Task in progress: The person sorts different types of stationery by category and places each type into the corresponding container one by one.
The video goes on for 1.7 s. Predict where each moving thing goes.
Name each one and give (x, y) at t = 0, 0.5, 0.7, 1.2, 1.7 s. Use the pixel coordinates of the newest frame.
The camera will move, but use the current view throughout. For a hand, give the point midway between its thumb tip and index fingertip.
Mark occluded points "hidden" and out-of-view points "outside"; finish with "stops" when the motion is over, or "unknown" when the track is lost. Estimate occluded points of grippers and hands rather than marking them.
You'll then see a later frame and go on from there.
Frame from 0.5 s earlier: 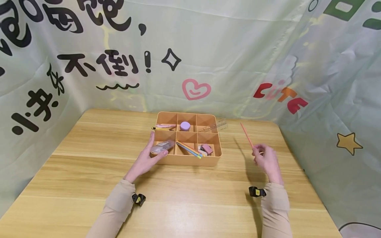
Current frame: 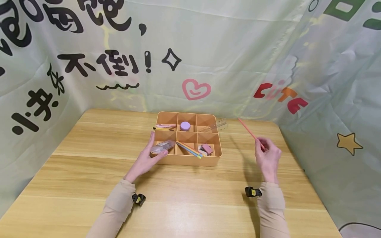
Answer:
red-orange pencil: (252, 134) (242, 132) (233, 133) (214, 141) hidden
right hand: (260, 139) (250, 137) (242, 138) (222, 145) unknown

